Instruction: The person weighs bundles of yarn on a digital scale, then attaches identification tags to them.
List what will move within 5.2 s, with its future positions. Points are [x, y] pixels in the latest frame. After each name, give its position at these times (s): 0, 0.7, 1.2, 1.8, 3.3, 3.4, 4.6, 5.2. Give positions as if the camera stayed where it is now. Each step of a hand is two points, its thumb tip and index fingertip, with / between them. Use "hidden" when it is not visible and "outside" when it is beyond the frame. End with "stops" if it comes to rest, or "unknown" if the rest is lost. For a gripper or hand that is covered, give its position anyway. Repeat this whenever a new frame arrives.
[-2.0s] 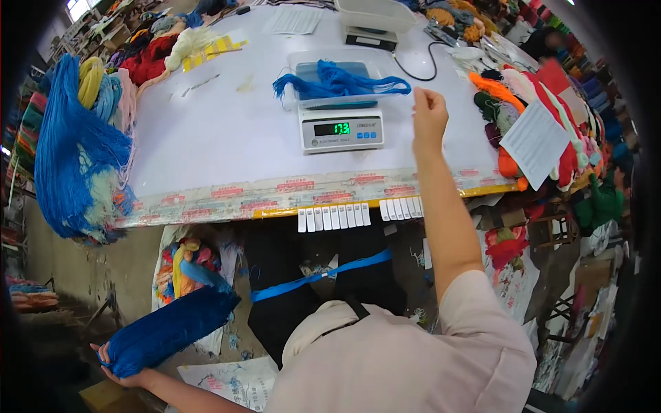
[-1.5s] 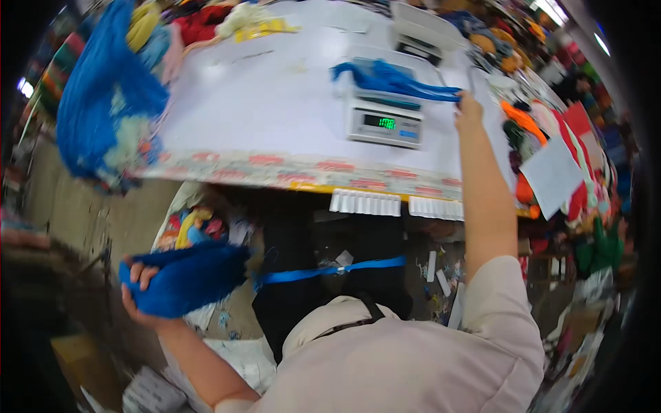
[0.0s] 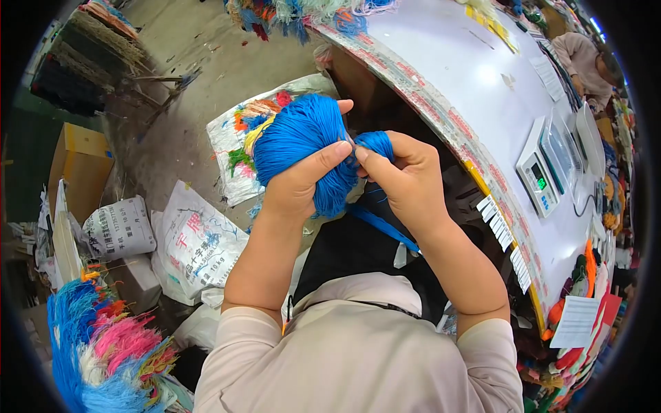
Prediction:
large blue yarn hank: [299, 145] [367, 159] [434, 178] [437, 182] [426, 177] [431, 177] [393, 174] [290, 170]
thin blue yarn bundle: [374, 147] [398, 172] [410, 186] [421, 197] [431, 214] [419, 206] [426, 192] [399, 220]
white number tag: [506, 241] [506, 241] [506, 241] [457, 221] [434, 207] [435, 206] [454, 201] [410, 224]
left hand: [347, 147]/[342, 105] [385, 178]/[400, 136] [447, 181]/[448, 174] [463, 201]/[461, 191] [460, 202]/[456, 201] [462, 201]/[457, 203] [412, 173]/[428, 166] [279, 134]/[293, 119]
right hand: [360, 155]/[358, 163] [403, 178]/[407, 169] [508, 252]/[500, 252] [494, 227]/[500, 222] [465, 215]/[468, 208] [466, 217]/[469, 210] [483, 217]/[497, 221] [520, 308]/[519, 302]

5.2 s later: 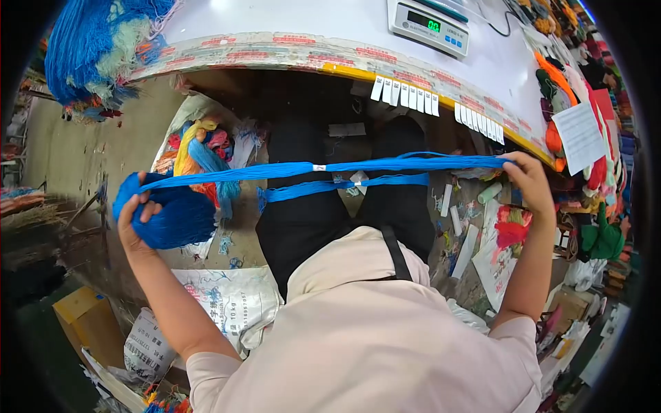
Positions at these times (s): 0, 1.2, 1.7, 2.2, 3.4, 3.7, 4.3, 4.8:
large blue yarn hank: [170, 215] [126, 210] [80, 219] [97, 237] [179, 185] [192, 179] [217, 155] [178, 101]
thin blue yarn bundle: [320, 167] hidden [353, 151] stops
thin blue yarn bundle: hidden hidden [129, 133] [134, 32] outside outside outside outside
white number tag: [319, 167] hidden [366, 147] stops
left hand: [137, 199]/[143, 175] [111, 233]/[114, 131] [77, 201]/[62, 156] [88, 277]/[72, 243] unknown
right hand: [505, 166]/[499, 160] [178, 183]/[160, 156] [97, 181]/[100, 181] unknown

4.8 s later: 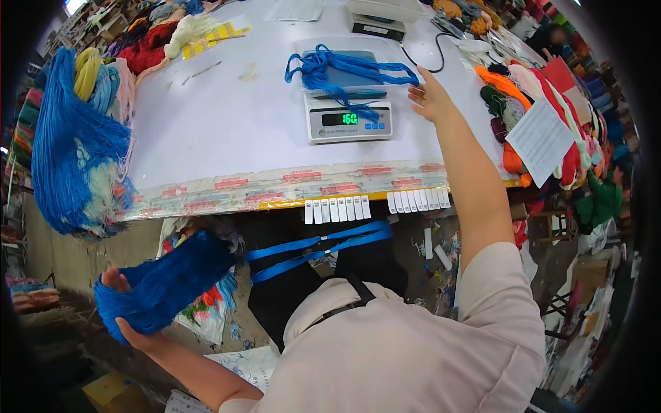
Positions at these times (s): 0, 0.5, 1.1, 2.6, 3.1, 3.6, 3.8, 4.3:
large blue yarn hank: [163, 289] [150, 255] [156, 257] [166, 277] [166, 300] [167, 322] [173, 322] [182, 303]
thin blue yarn bundle: [341, 72] [296, 75] [246, 163] [164, 162] [250, 70] [322, 22] [336, 56] [348, 64]
left hand: [116, 317]/[105, 274] [137, 249]/[140, 208] [140, 252]/[147, 212] [157, 287]/[160, 255] unknown
right hand: [418, 67]/[413, 86] [286, 58]/[278, 66] [168, 232]/[179, 232] [115, 171]/[128, 160] unknown

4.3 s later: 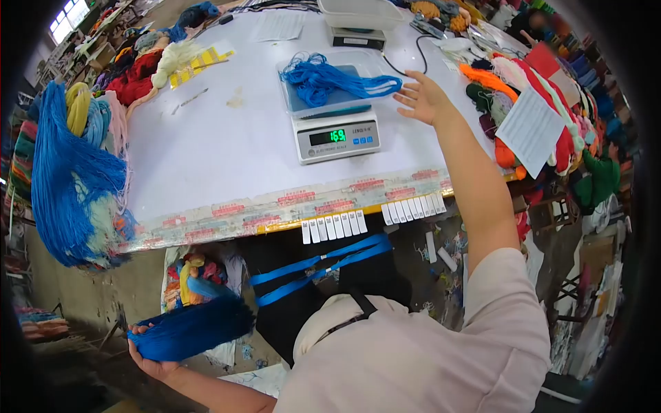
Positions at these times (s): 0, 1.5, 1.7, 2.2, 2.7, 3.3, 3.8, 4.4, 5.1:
large blue yarn hank: [191, 328] [165, 380] [167, 378] [173, 376] [181, 367] [177, 368] [181, 362] [180, 381] [241, 328]
thin blue yarn bundle: [330, 81] [163, 297] [179, 317] [196, 314] [203, 312] [200, 307] [205, 307] [205, 297] [272, 294]
left hand: [130, 340]/[129, 324] [162, 375]/[159, 357] [166, 371]/[166, 359] [174, 363]/[176, 357] [178, 358]/[177, 344] [180, 360]/[177, 350] [186, 357]/[176, 341] [177, 386]/[150, 340] [258, 313]/[257, 307]
right hand: [406, 71]/[402, 86] [162, 364]/[165, 360] [174, 368]/[178, 364] [187, 360]/[190, 360] [190, 352]/[190, 354] [191, 353]/[195, 353] [194, 352]/[196, 351] [204, 308]/[201, 298] [366, 234]/[364, 238]

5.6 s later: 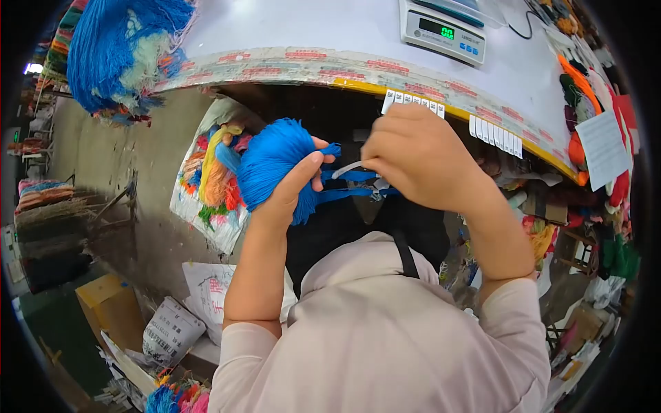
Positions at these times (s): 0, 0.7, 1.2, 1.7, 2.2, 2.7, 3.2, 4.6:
large blue yarn hank: [277, 165] [252, 168] [237, 171] [234, 175] [236, 177] [253, 185] [241, 190] [190, 225]
thin blue yarn bundle: [330, 151] [326, 164] [323, 174] [324, 175] [351, 164] [360, 146] [362, 159] [365, 183]
white number tag: [347, 168] [313, 166] [302, 165] [305, 166] [305, 169] [320, 158] [316, 158] [368, 188]
left hand: [318, 155]/[317, 141] [297, 154]/[297, 150] [275, 159]/[277, 157] [276, 164]/[277, 159] [283, 170]/[285, 158] [278, 170]/[292, 173] [282, 190]/[280, 195] [178, 207]/[182, 189]
right hand: [381, 155]/[382, 149] [306, 152]/[285, 100] [302, 152]/[282, 114] [300, 158]/[288, 135] [305, 176]/[302, 165] [324, 176]/[305, 176] [304, 172]/[307, 160] [498, 186]/[495, 184]

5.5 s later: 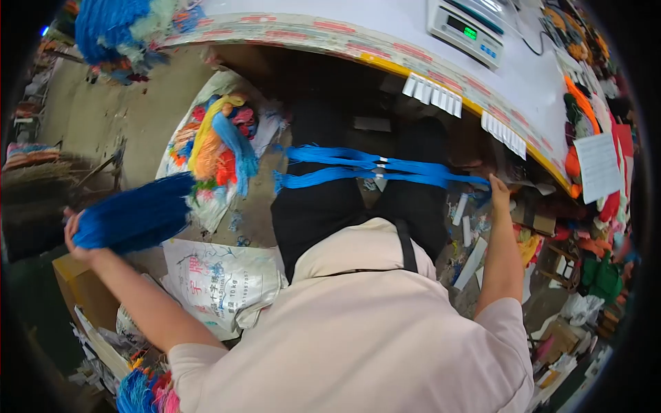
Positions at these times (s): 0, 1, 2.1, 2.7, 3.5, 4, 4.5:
large blue yarn hank: [134, 215] [140, 188] [146, 168] [200, 177] [221, 142] [235, 120] [284, 70]
thin blue yarn bundle: [387, 165] [372, 152] stops
thin blue yarn bundle: hidden [89, 190] [85, 164] outside outside outside outside
left hand: [70, 226]/[69, 207] [155, 205]/[152, 112] [161, 168]/[157, 86] [110, 238]/[119, 239] unknown
right hand: [491, 175]/[491, 176] [212, 153]/[206, 151] [194, 143]/[196, 143] unknown

